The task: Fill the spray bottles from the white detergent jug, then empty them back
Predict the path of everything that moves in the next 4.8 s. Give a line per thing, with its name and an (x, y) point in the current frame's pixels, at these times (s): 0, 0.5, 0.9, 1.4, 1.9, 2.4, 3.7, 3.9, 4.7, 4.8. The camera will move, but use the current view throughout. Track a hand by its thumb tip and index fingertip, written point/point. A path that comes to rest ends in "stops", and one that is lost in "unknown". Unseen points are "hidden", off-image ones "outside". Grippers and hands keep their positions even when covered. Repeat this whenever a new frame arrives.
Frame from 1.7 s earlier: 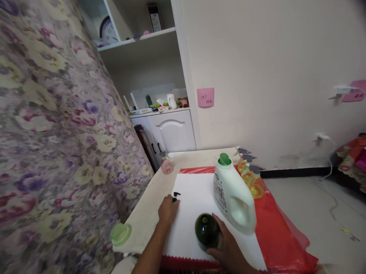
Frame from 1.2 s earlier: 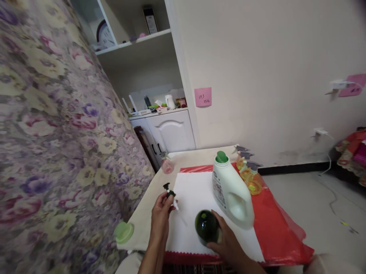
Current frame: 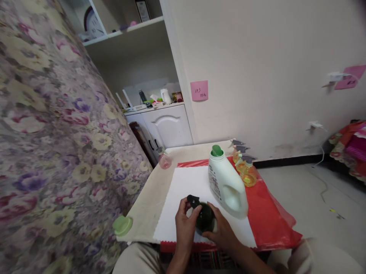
dark green bottle: (205, 218) (205, 218) (206, 219) (209, 230) (209, 235) (211, 238) (216, 238) (215, 238) (212, 238) (215, 240)
left hand: (200, 205)/(195, 200) (202, 208)/(199, 205) (203, 209)/(200, 204) (202, 214)/(201, 202) (200, 210)/(201, 203) (199, 210)/(200, 201) (204, 211)/(203, 202) (202, 212)/(202, 202) (203, 212)/(203, 203) (203, 215)/(205, 206)
right hand: (208, 234)/(207, 203) (208, 234)/(207, 203) (203, 235)/(206, 202) (209, 248)/(206, 208) (216, 255)/(207, 212) (223, 243)/(205, 218) (229, 239)/(209, 217) (228, 239)/(210, 217) (227, 245)/(208, 216) (230, 245)/(208, 220)

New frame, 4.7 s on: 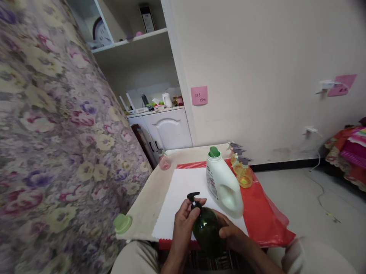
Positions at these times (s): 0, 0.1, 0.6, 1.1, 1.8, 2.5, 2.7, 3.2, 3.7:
dark green bottle: (208, 232) (210, 235) (206, 232) (208, 232) (207, 235) (209, 237) (208, 238) (218, 236) (220, 227)
black pump head: (194, 199) (195, 203) (191, 204) (192, 204) (197, 200) (197, 203) (198, 203) (205, 209) (210, 206)
left hand: (200, 208)/(200, 201) (200, 210)/(202, 203) (199, 208)/(200, 204) (201, 209)/(200, 203) (190, 205)/(199, 198) (203, 212)/(205, 204) (201, 211)/(205, 202) (212, 222)/(212, 209) (217, 216)/(214, 206)
right hand: (221, 238)/(204, 213) (223, 239)/(204, 217) (217, 246)/(201, 212) (216, 253)/(203, 209) (219, 254)/(203, 212) (220, 259)/(205, 210) (220, 261)/(205, 209) (225, 264)/(214, 208) (215, 256)/(217, 203)

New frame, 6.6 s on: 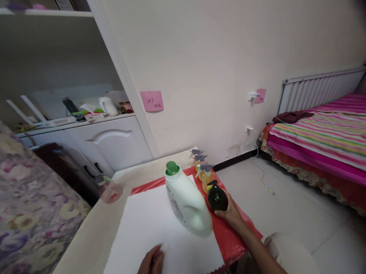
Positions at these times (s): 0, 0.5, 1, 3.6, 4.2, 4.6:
pink spray bottle: (112, 193) (112, 193) (112, 193) (108, 195) (111, 223) (143, 273)
grey and green spray head: (101, 181) (101, 181) (101, 181) (98, 184) (89, 207) (104, 256)
right hand: (217, 210)/(220, 188) (220, 211)/(224, 188) (206, 220)/(206, 208) unknown

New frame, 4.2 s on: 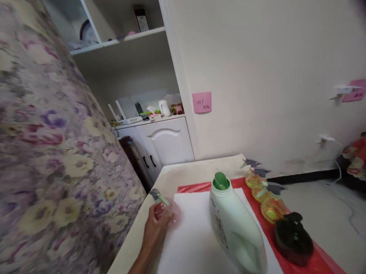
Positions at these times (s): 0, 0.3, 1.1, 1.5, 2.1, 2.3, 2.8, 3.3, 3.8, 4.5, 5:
pink spray bottle: (170, 215) outside hidden outside outside outside outside outside outside outside outside
grey and green spray head: (158, 197) (182, 261) outside outside outside outside outside outside outside outside outside
left hand: (170, 211)/(161, 204) outside/(191, 261) outside outside outside outside outside outside outside outside outside

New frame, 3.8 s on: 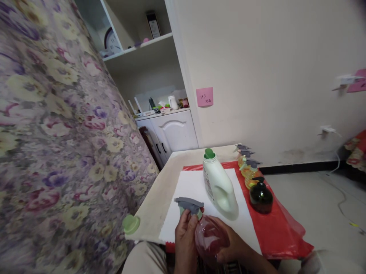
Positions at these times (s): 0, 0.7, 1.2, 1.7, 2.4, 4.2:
pink spray bottle: (210, 238) (209, 235) (208, 236) (208, 228) (209, 227) (212, 227)
grey and green spray head: (189, 205) (188, 203) (187, 203) (183, 197) (170, 196) (169, 184)
left hand: (196, 213)/(192, 205) (193, 209)/(195, 205) (193, 210)/(197, 207) (191, 201)/(195, 198) (176, 196)/(177, 190) (168, 185)/(167, 184)
right hand: (223, 268)/(205, 218) (219, 264)/(206, 216) (219, 265)/(206, 217) (210, 256)/(211, 211) (214, 245)/(213, 211) (206, 229)/(208, 212)

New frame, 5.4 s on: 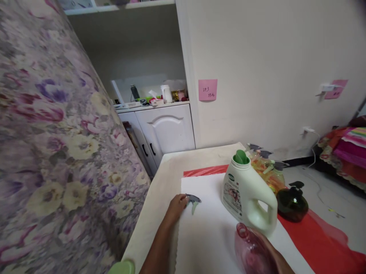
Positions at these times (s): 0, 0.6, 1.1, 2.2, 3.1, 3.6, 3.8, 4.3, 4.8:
pink spray bottle: hidden (232, 243) (221, 239) stops
white detergent jug: (247, 194) (247, 194) (247, 194) (247, 194) (247, 194) (247, 194) (247, 194) (246, 194) (255, 195)
left hand: (190, 199)/(190, 199) (191, 205)/(192, 198) (200, 214)/(205, 211) (199, 232)/(202, 220) (203, 233)/(204, 220) (200, 229)/(201, 218) (206, 222)/(208, 212) (224, 229)/(224, 216) (221, 230)/(220, 216)

